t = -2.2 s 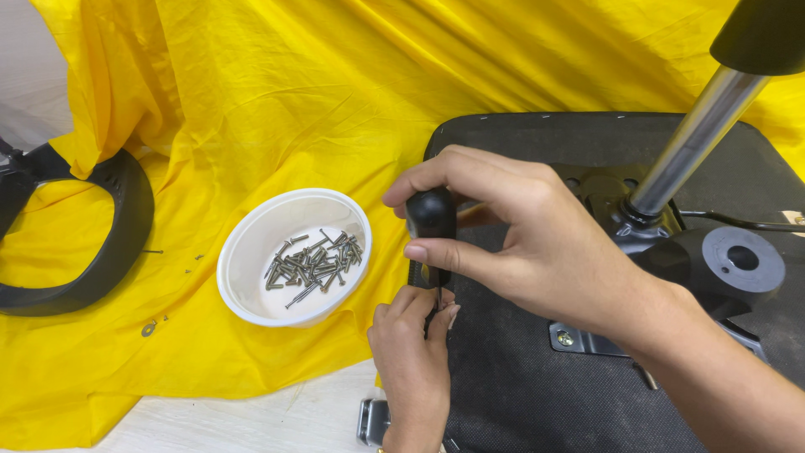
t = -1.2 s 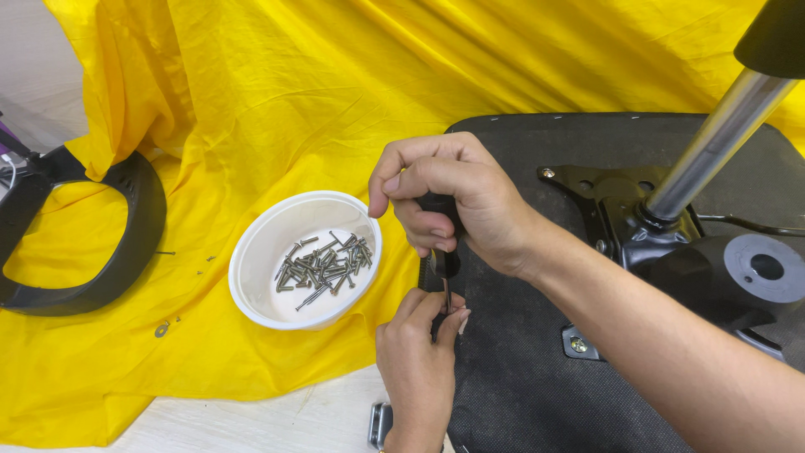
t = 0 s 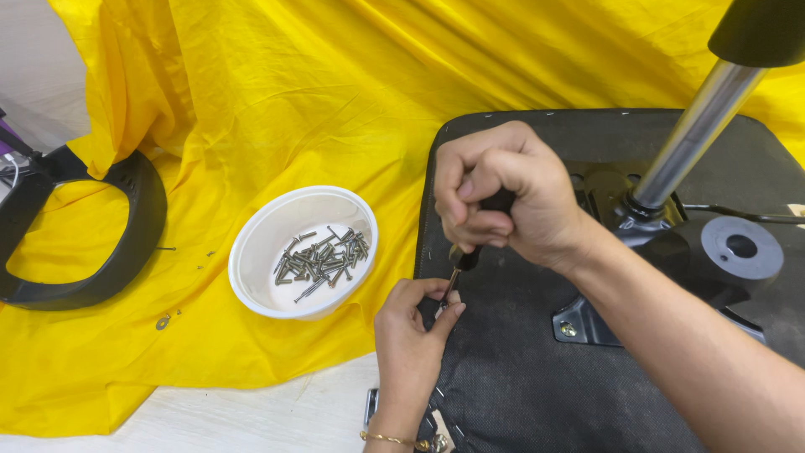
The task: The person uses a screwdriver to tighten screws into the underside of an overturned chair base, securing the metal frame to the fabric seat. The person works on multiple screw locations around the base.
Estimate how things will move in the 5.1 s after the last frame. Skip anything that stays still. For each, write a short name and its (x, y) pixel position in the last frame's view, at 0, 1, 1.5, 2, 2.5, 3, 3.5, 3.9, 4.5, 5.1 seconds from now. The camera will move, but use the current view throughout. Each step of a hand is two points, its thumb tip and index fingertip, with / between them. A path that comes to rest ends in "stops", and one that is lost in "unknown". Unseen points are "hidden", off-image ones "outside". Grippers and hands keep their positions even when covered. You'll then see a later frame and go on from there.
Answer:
black-handled screwdriver: (473, 249) (484, 266) (460, 249) (449, 246) (433, 201) (421, 250) (412, 249) (401, 242) (398, 239) (484, 215)
left hand: (461, 311)/(446, 289) (466, 313)/(445, 281) (464, 312)/(443, 282) (461, 311)/(444, 286) (454, 314)/(435, 302) (478, 273)/(469, 294) (472, 291)/(468, 293) (472, 294)/(465, 303) (468, 299)/(465, 264) (476, 318)/(458, 277)
right hand: (477, 184)/(464, 215) (492, 200)/(477, 228) (447, 177)/(437, 205) (425, 174)/(411, 200) (395, 190)/(377, 207) (365, 241)/(343, 263) (361, 218)/(389, 262) (371, 207)/(378, 249) (348, 245)/(365, 276) (458, 182)/(470, 223)

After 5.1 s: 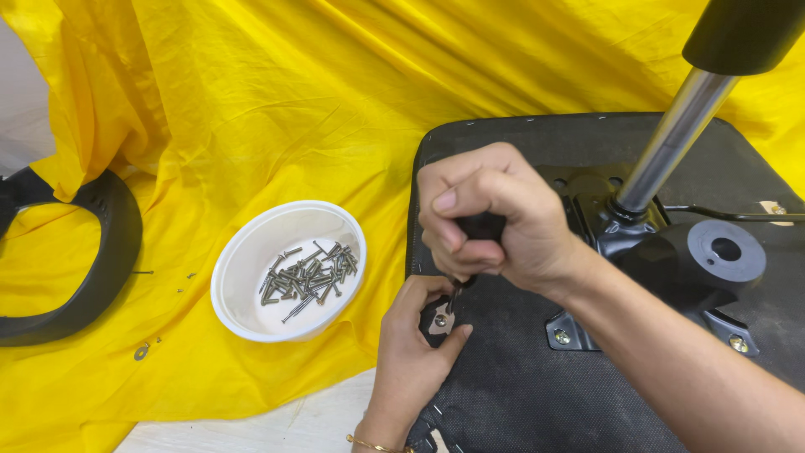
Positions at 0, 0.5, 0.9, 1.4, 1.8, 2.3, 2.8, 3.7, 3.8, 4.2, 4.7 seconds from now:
black-handled screwdriver: (479, 233) (512, 230) (545, 237) (496, 256) (489, 262) (430, 248) (447, 225) (461, 236) (480, 226) (458, 232) (456, 262)
left hand: (470, 330)/(450, 289) (473, 335)/(444, 289) (481, 348)/(441, 287) (476, 346)/(438, 288) (479, 342)/(442, 292) (477, 342)/(438, 296) (470, 339)/(440, 297) (455, 336)/(436, 298) (453, 336)/(434, 300) (457, 333)/(437, 299) (454, 331)/(437, 312)
right hand: (451, 199)/(465, 241) (497, 190)/(496, 239) (526, 200)/(528, 245) (479, 229)/(473, 269) (465, 237)/(463, 277) (395, 216)/(404, 257) (425, 175)/(427, 220) (442, 184)/(439, 230) (470, 175)/(465, 224) (437, 194)/(445, 243) (431, 224)/(429, 266)

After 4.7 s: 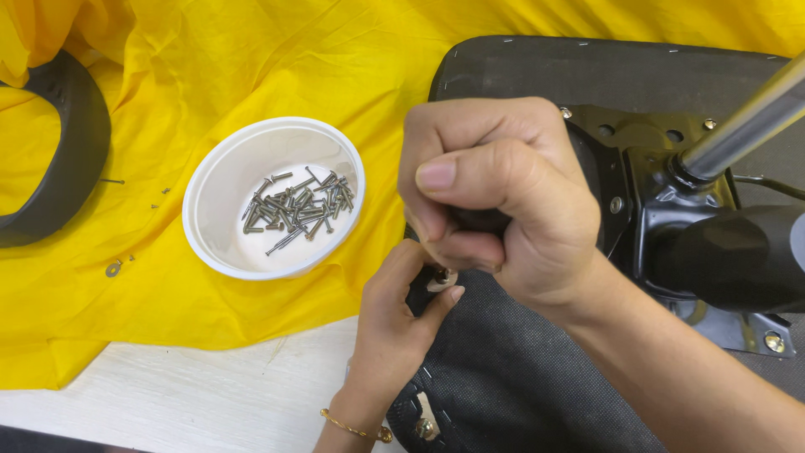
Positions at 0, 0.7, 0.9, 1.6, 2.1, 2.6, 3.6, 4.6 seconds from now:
black-handled screwdriver: (478, 223) (393, 274) (434, 252) (453, 211) (437, 231) (422, 233) (491, 176) (453, 183)
left hand: (461, 292)/(444, 269) (432, 268)/(442, 256) (436, 268)/(442, 260) (460, 282)/(455, 261) (460, 278)/(447, 264) (455, 279)/(444, 255) (459, 286)/(453, 266) (463, 271)/(454, 270)
right hand: (448, 167)/(441, 224) (329, 271)/(336, 291) (366, 220)/(363, 238) (407, 171)/(419, 225) (402, 169)/(404, 225) (383, 168)/(383, 215) (483, 80)/(488, 157) (404, 120)/(449, 197)

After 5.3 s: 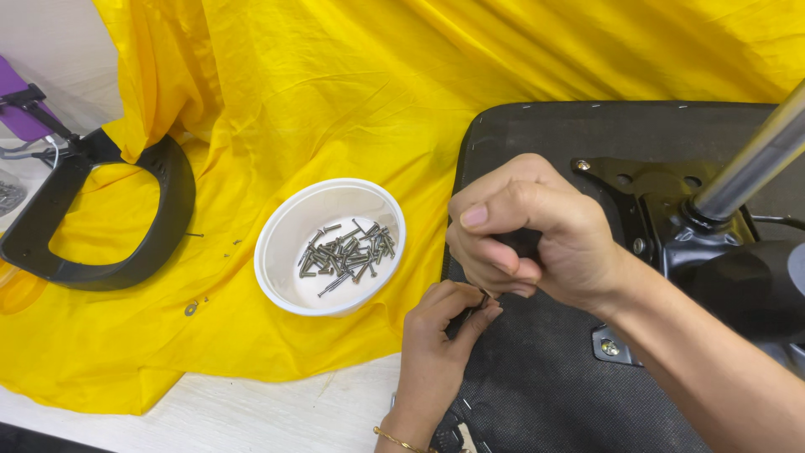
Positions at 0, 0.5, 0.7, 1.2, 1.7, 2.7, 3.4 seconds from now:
black-handled screwdriver: (519, 244) (432, 265) (436, 246) (455, 274) (483, 240) (495, 255) (499, 246)
left hand: (498, 312)/(487, 304) (479, 314)/(474, 303) (480, 318)/(478, 298) (497, 309)/(493, 307) (501, 314)/(489, 298) (490, 308)/(481, 293) (495, 307)/(481, 302)
right hand: (483, 207)/(525, 263) (405, 209)/(413, 275) (427, 189)/(424, 256) (406, 248)/(450, 298) (443, 207)/(478, 265) (454, 217)/(489, 277) (461, 204)/(490, 265)

